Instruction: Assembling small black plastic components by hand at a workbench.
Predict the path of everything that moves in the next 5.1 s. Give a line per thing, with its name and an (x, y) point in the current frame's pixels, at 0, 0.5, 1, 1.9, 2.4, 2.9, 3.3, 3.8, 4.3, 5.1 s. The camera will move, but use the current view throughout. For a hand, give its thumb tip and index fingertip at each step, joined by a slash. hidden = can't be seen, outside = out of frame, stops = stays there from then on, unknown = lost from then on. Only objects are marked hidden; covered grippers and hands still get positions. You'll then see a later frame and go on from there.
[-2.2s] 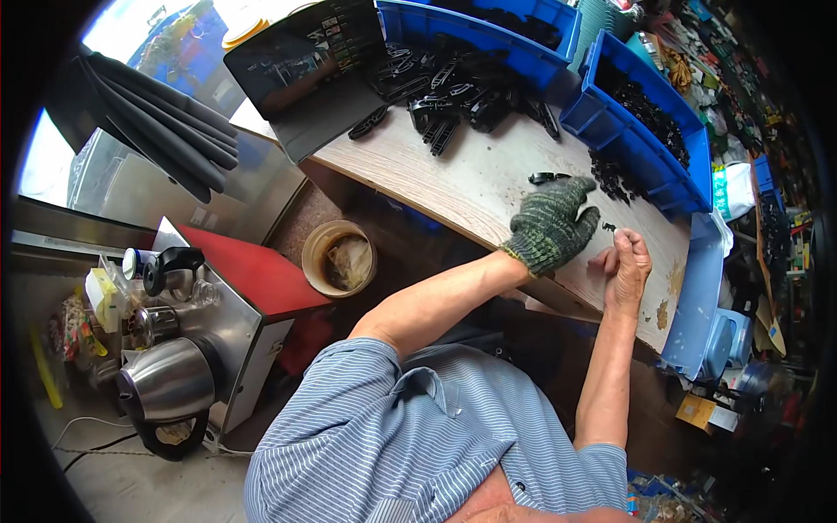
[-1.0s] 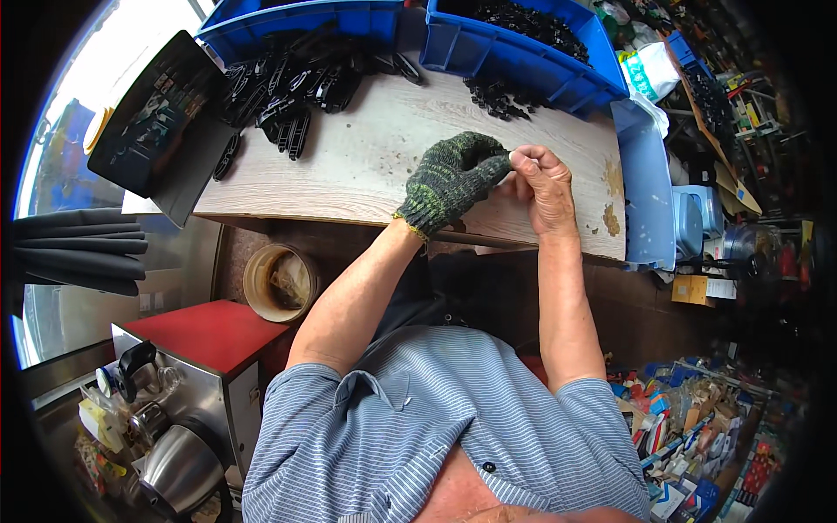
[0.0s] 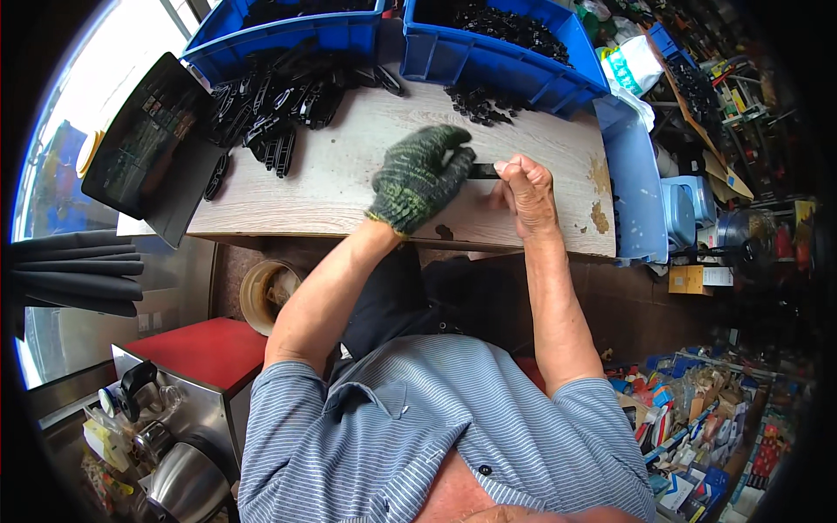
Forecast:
long black plastic housing: (484, 171) (514, 150) (607, 159) hidden hidden hidden hidden hidden hidden hidden
long black plastic housing: (390, 81) hidden hidden (435, 130) (435, 131) (428, 131) (423, 130) (436, 131) (481, 157) (483, 163)
small black plastic clip: hidden hidden hidden hidden (506, 122) (505, 136) (483, 153) (485, 149) (492, 151) hidden
left hand: (467, 154)/(461, 135) (406, 105)/(413, 86) (417, 148)/(436, 123) (422, 125)/(426, 108) (423, 123)/(422, 107) (464, 141)/(462, 119) (482, 138)/(480, 156) (430, 127)/(416, 105) (469, 162)/(471, 149) (482, 151)/(479, 156)
right hand: (499, 164)/(512, 188) (539, 148)/(536, 181) (588, 149)/(583, 158) (508, 121)/(510, 121) (508, 124)/(511, 124) (513, 137)/(512, 144) (489, 156)/(487, 156) (497, 152)/(495, 152) (504, 154)/(501, 151) (493, 155)/(493, 155)

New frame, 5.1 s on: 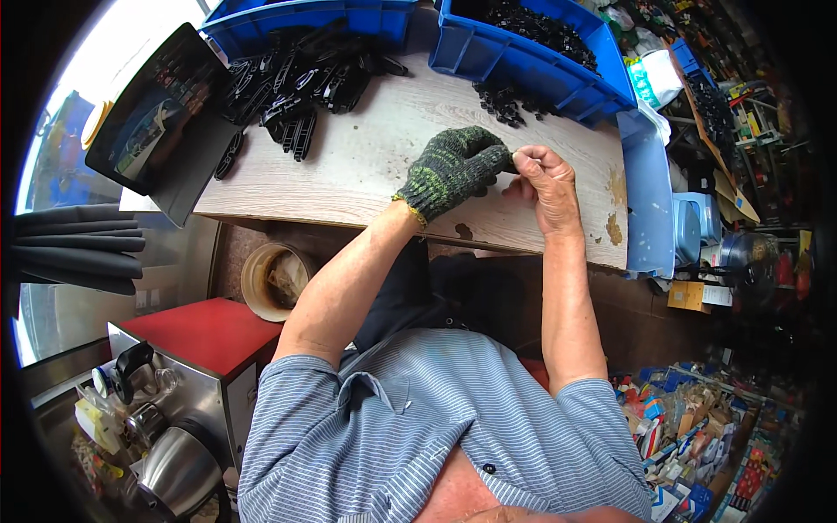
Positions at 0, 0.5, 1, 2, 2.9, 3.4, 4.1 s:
long black plastic housing: (506, 163) (506, 162) (503, 161) (532, 146) hidden hidden hidden
small black plastic clip: hidden hidden hidden hidden hidden (503, 122) (485, 162)
left hand: (507, 152)/(502, 156) (504, 150)/(499, 156) (498, 149)/(495, 154) (303, 109)/(291, 101) (424, 141)/(433, 131) (429, 131)/(423, 121) (482, 152)/(483, 149)
right hand: (517, 157)/(516, 156) (516, 156)/(514, 154) (514, 153)/(521, 175) (548, 147)/(546, 173) (514, 123)/(518, 125) (505, 133)/(511, 133) (486, 173)/(487, 164)

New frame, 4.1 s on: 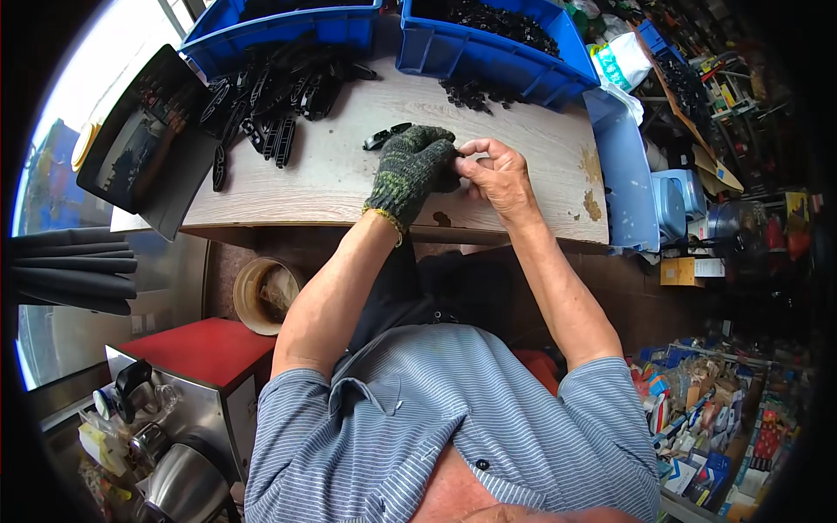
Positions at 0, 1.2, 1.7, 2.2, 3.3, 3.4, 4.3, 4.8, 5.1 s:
long black plastic housing: (387, 136) (462, 160) (466, 163) (467, 154) (475, 145) (490, 138) (590, 126) stops
long black plastic housing: (220, 167) (220, 167) (220, 167) (220, 167) (212, 157) (208, 159) (389, 150) stops
left hand: (451, 143)/(453, 141) (457, 168)/(457, 151) (458, 155)/(459, 154) (460, 151)/(453, 152) (216, 166)/(207, 155) (213, 170)/(206, 158) (378, 158)/(374, 132) (363, 157)/(360, 133) (372, 167)/(365, 150)
right hand: (458, 164)/(459, 155) (482, 157)/(478, 153) (474, 159)/(473, 155) (478, 144)/(474, 153) (494, 140)/(498, 170) (511, 135)/(518, 175) (487, 106)/(488, 107) (493, 113)/(494, 117) (501, 118)/(502, 124)

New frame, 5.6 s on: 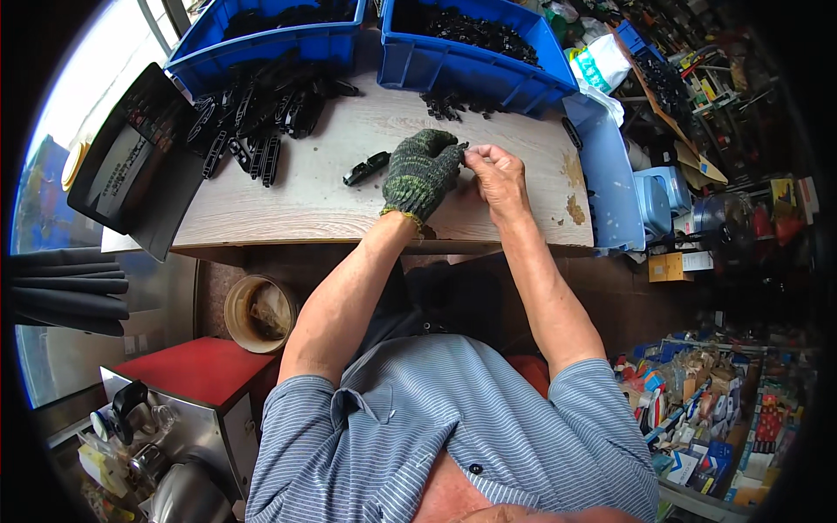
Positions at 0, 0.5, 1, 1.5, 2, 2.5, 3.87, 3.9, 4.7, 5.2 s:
long black plastic housing: (366, 167) (366, 167) (375, 166) (444, 173) (447, 170) (441, 169) (475, 172) (477, 175) (471, 181) (295, 148)
small black plastic clip: (463, 148) (459, 150) (455, 164) (449, 164) (446, 160) (444, 159) hidden hidden hidden (478, 178)
left hand: (461, 151)/(453, 145) (457, 155)/(451, 150) (359, 176)/(354, 163) (439, 187)/(438, 169) (442, 167)/(438, 167) (435, 163)/(429, 167) (475, 172)/(473, 171) (476, 173)/(474, 171) (474, 182)/(471, 176) (290, 168)/(296, 144)
right hand: (464, 151)/(464, 154) (466, 155)/(466, 152) (473, 160)/(471, 162) (462, 165)/(459, 166) (455, 167)/(455, 164) (448, 159)/(456, 181) (483, 167)/(481, 175) (483, 167)/(481, 176) (481, 176)/(481, 174) (492, 173)/(491, 177)

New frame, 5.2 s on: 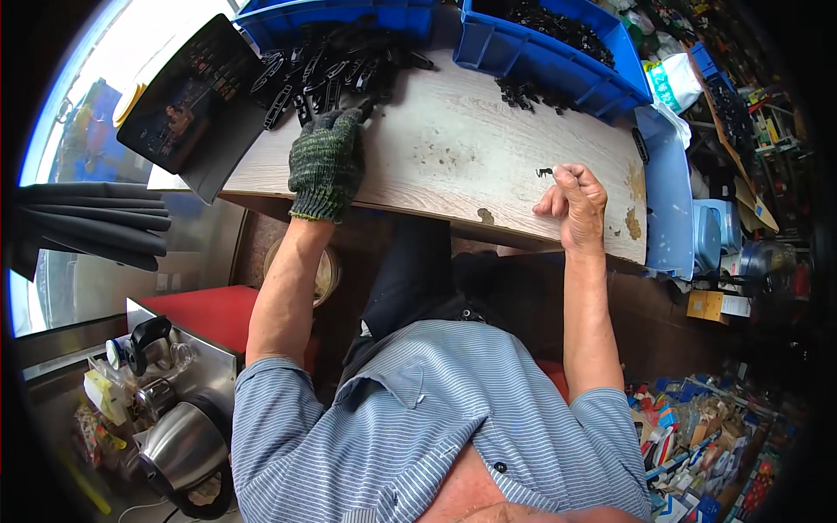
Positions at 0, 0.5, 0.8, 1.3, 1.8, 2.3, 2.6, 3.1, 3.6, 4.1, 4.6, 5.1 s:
long black plastic housing: hidden (393, 120) (480, 147) (513, 166) (516, 165) (509, 166) (512, 168) (628, 158) (646, 163) (646, 163) hidden hidden
long black plastic housing: hidden hidden (351, 115) (351, 115) (351, 115) (351, 115) (351, 115) (375, 124) (409, 115) (436, 128) (421, 129) (421, 129)
small black plastic clip: (544, 171) (546, 167) (524, 157) (517, 163) hidden hidden hidden hidden hidden hidden hidden hidden
small black plastic clip: hidden hidden hidden hidden hidden hidden hidden hidden hidden hidden (541, 120) (508, 136)
left hand: (355, 130)/(364, 108) (386, 136)/(381, 123) (469, 163)/(466, 141) (508, 177)/(508, 159) (514, 158)/(508, 160) (504, 159)/(500, 160) (497, 169)/(495, 147) (369, 133)/(380, 116) (407, 122)/(407, 102) (435, 131)/(432, 108) (475, 152)/(476, 131) (507, 132)/(507, 136)
right hand: (559, 169)/(556, 173) (561, 164)/(559, 171) (542, 160)/(536, 159) (527, 162)/(526, 160) (523, 159)/(523, 158) (514, 157)/(526, 185) (533, 160)/(535, 184) (637, 164)/(625, 176) (570, 134)/(572, 140) (534, 103)/(534, 107) (539, 107)/(540, 113) (512, 141)/(509, 143)

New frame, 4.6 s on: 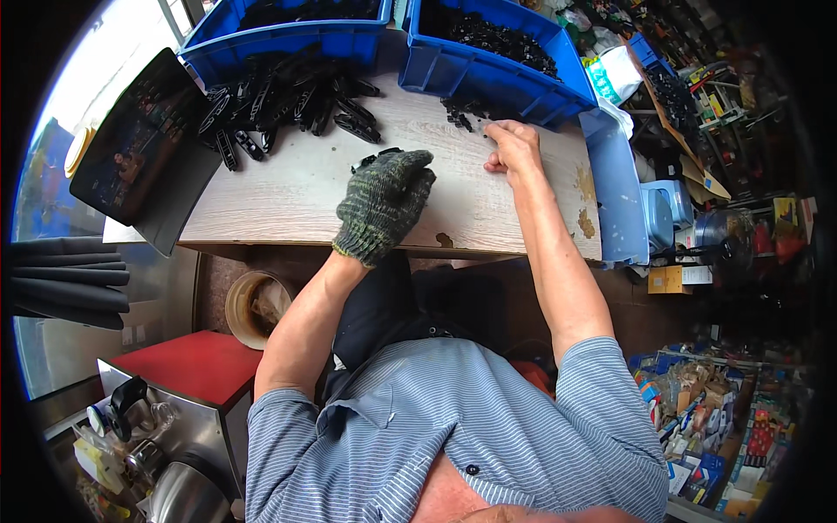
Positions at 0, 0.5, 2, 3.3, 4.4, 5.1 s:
long black plastic housing: (375, 158) (375, 158) (463, 181) (546, 157) hidden hidden
long black plastic housing: (357, 127) (357, 127) (357, 127) (348, 121) (390, 148) (387, 151)
small black plastic clip: (487, 135) (457, 156) (464, 175) hidden hidden hidden
small black plastic clip: hidden hidden hidden hidden (460, 127) (468, 165)
left hand: (427, 178)/(426, 156) (456, 153)/(456, 156) (462, 187)/(456, 172) (378, 143)/(371, 121) (382, 169)/(378, 147) (456, 163)/(458, 149)
right hand: (484, 122)/(485, 127) (462, 161)/(458, 163) (470, 176)/(469, 172) (559, 158)/(550, 172) (462, 128)/(469, 129) (480, 157)/(471, 170)

